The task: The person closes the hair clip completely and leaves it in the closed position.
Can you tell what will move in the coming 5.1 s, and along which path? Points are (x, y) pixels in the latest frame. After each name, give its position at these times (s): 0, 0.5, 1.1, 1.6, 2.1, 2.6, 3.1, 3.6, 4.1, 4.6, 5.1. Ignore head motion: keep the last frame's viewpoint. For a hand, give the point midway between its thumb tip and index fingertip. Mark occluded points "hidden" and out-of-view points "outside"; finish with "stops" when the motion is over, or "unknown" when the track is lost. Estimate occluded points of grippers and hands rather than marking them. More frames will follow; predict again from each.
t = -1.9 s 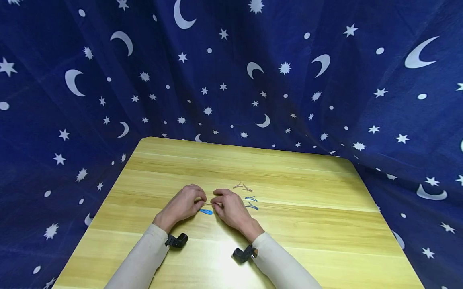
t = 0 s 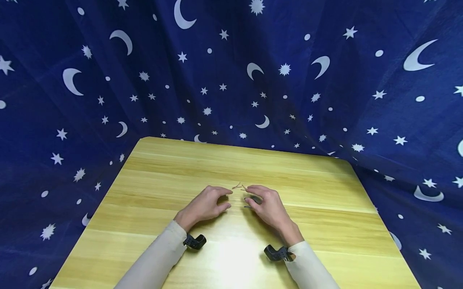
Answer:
left hand: (236, 200) (242, 204) (249, 207) (251, 210) (250, 211) (250, 211) (250, 211) (250, 210) (250, 208) (250, 205) (248, 203)
right hand: (250, 197) (256, 201) (262, 207) (263, 210) (262, 211) (261, 212) (261, 213) (261, 212) (260, 210) stops

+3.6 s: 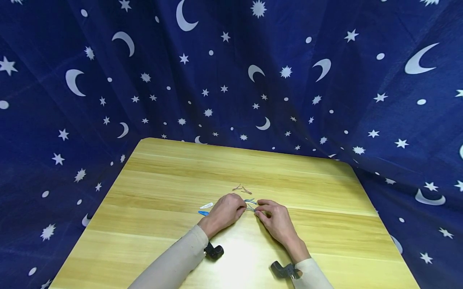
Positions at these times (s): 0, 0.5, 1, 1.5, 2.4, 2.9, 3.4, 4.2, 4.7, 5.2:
blue snap hair clip: (251, 209) (250, 207) (249, 206) (247, 204) (244, 203) (241, 203) stops
left hand: (250, 212) (250, 210) (250, 207) (249, 205) (245, 204) (244, 204) (243, 205) stops
right hand: (261, 214) (260, 212) (259, 211) (258, 210) (254, 208) (253, 208) unknown

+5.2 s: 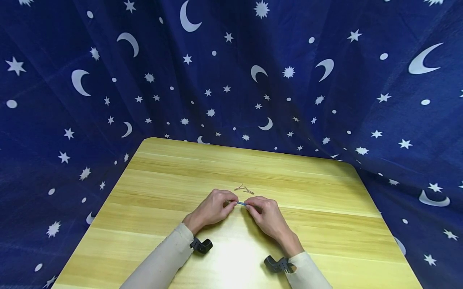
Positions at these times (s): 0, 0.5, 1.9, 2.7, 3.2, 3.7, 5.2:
blue snap hair clip: (242, 203) (242, 203) (241, 205) (238, 205) (233, 205) (226, 206) (206, 221)
left hand: (243, 205) (242, 205) (243, 208) (239, 206) (234, 207) (226, 207) (207, 224)
right hand: (250, 208) (250, 208) (250, 209) (247, 208) (243, 208) (235, 209) (215, 226)

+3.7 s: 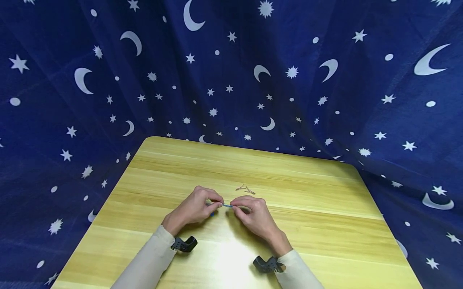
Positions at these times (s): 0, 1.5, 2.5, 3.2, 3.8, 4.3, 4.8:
blue snap hair clip: (227, 206) (208, 221) (208, 224) (208, 220) (210, 220) (210, 220) hidden
left hand: (228, 207) (208, 224) (205, 227) (209, 223) (223, 207) (240, 201) (249, 200)
right hand: (236, 209) (216, 226) (216, 228) (217, 225) (237, 209) (253, 202) (261, 202)

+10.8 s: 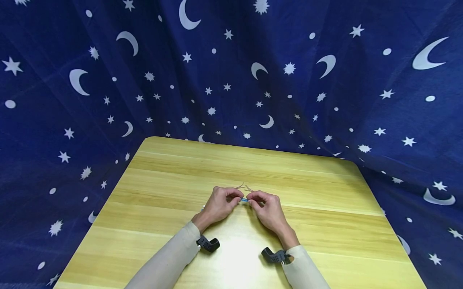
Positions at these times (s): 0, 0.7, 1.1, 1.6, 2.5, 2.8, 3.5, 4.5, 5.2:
light blue snap hair clip: (245, 201) (243, 200) (244, 200) (243, 199) (239, 197) (234, 198) (228, 206) (226, 216) (228, 219)
left hand: (247, 200) (246, 199) (245, 199) (245, 199) (239, 195) (236, 197) (230, 209) (228, 218) (229, 222)
right hand: (253, 202) (252, 201) (252, 200) (251, 201) (248, 199) (245, 199) (238, 210) (236, 219) (237, 223)

